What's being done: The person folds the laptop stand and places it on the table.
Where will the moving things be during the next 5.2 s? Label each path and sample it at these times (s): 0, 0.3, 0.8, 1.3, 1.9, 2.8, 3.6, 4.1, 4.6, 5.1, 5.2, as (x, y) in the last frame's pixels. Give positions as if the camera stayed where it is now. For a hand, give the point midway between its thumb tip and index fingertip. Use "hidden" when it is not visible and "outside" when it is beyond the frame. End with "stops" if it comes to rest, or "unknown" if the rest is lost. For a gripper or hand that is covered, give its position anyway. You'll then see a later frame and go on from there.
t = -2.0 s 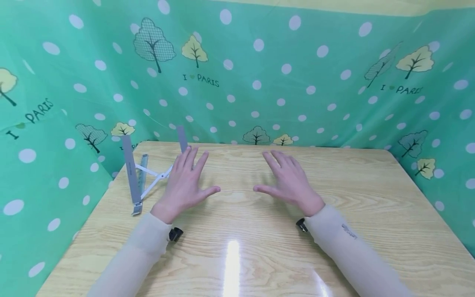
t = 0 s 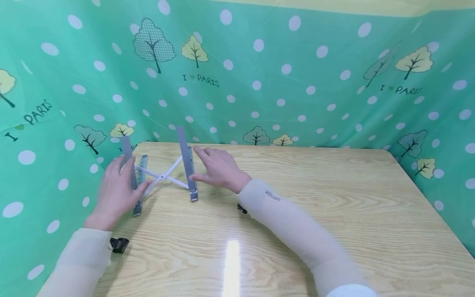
gray folding laptop stand: (163, 177) (163, 177) (162, 176) (163, 176) (163, 176) (168, 176) (179, 175) (187, 175) (196, 175) (204, 175) (205, 175)
left hand: (136, 170) (127, 166) (128, 163) (124, 161) (123, 163) (129, 163) (141, 163) (150, 162) (160, 162) (170, 161) (171, 161)
right hand: (188, 163) (182, 159) (176, 157) (180, 155) (181, 155) (186, 153) (197, 153) (205, 153) (214, 154) (222, 154) (224, 154)

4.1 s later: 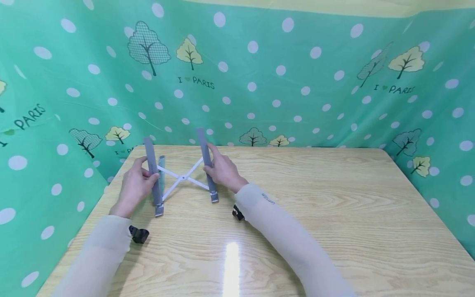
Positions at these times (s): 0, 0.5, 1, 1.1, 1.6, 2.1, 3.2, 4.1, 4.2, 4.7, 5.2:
gray folding laptop stand: (183, 177) (192, 177) (200, 177) (202, 177) (211, 176) (220, 175) (238, 176) (251, 177) (251, 177) (257, 178) (257, 178)
left hand: (146, 165) (156, 164) (166, 163) (168, 163) (178, 163) (188, 162) (208, 161) (222, 161) (223, 161) (228, 161) (228, 161)
right hand: (201, 155) (211, 155) (219, 155) (220, 155) (230, 156) (240, 156) (258, 157) (273, 159) (274, 159) (280, 159) (280, 159)

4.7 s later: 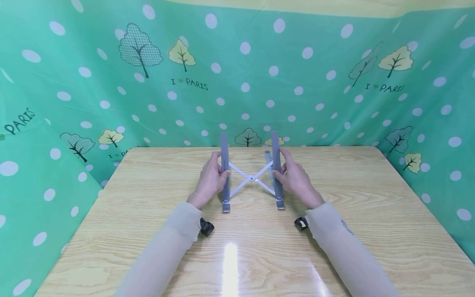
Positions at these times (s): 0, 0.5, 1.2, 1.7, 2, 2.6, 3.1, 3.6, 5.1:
left hand: (223, 162) (222, 162) (219, 165) (219, 166) (219, 166) (220, 166) (221, 167) (224, 167) (240, 172)
right hand: (274, 159) (274, 159) (276, 162) (277, 164) (277, 164) (276, 164) (272, 165) (268, 167) (252, 172)

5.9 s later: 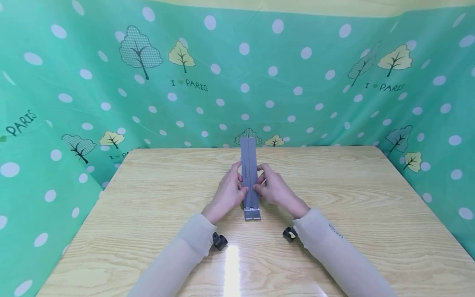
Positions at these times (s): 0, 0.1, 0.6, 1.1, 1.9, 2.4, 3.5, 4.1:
left hand: (241, 176) (242, 176) (243, 175) (246, 184) (246, 206) (246, 202) (246, 204) (237, 197)
right hand: (252, 179) (252, 179) (254, 181) (259, 169) (260, 158) (261, 158) (264, 158) (266, 156)

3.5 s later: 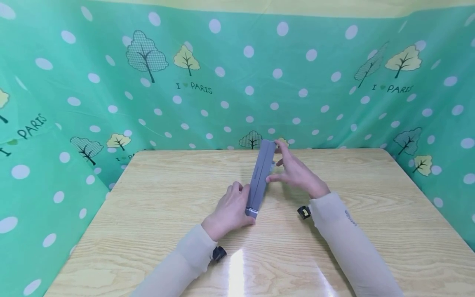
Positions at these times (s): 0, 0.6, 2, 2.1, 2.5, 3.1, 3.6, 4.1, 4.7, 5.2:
left hand: (250, 207) (241, 199) (229, 200) (228, 200) (226, 196) (223, 195) (221, 199) (220, 194) (219, 189) (219, 185)

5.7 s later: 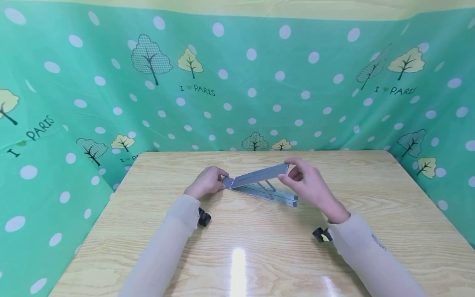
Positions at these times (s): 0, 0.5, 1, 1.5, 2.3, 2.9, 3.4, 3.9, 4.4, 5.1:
gray folding laptop stand: (260, 180) (260, 180) (259, 181) (261, 184) (263, 188) (264, 190) stops
left hand: (223, 182) (226, 183) (227, 185) (232, 180) (242, 173) (251, 170) (252, 170) (247, 174) (250, 191) (257, 201)
right hand: (280, 169) (280, 169) (281, 169) (280, 177) (274, 186) (267, 187) (266, 188) (280, 180) (275, 191) (270, 200)

